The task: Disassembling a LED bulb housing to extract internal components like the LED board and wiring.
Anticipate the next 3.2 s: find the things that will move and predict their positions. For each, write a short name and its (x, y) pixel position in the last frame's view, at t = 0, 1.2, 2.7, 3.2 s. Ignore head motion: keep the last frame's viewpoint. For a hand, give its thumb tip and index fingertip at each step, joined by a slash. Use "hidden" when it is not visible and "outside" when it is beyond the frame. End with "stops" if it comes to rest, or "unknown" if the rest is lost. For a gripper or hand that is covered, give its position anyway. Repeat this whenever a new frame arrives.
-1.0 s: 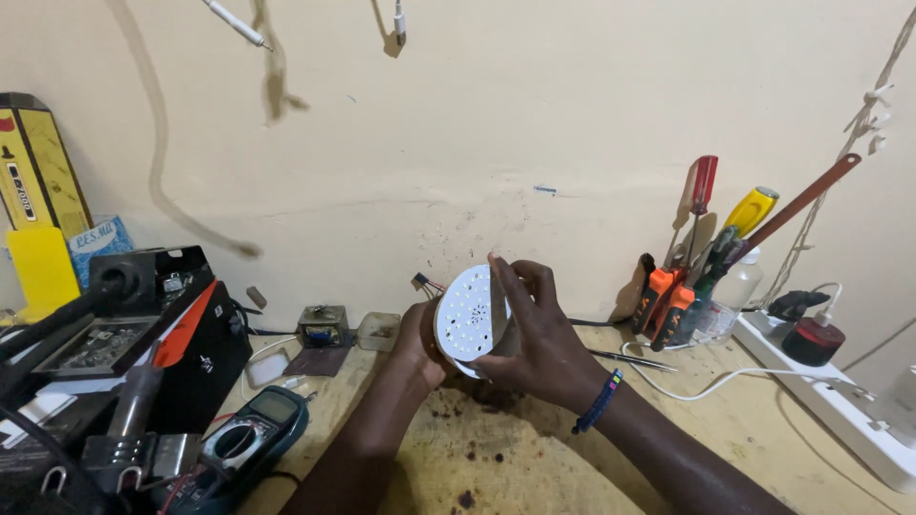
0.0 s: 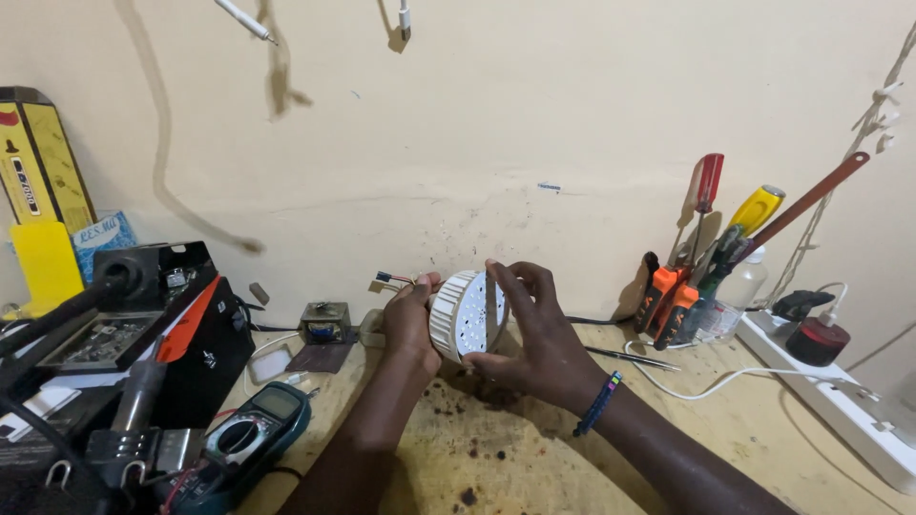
white ribbed LED bulb housing with wires: (464, 316) (459, 330) stops
thin flat metal piece: (492, 306) (492, 321) (484, 331) (483, 333)
left hand: (420, 282)/(436, 278) (417, 290)/(433, 288) (427, 288)/(443, 292) (427, 290)/(442, 296)
right hand: (470, 361)/(491, 261) (471, 330)/(495, 298) (465, 358)/(487, 302) (458, 369)/(486, 306)

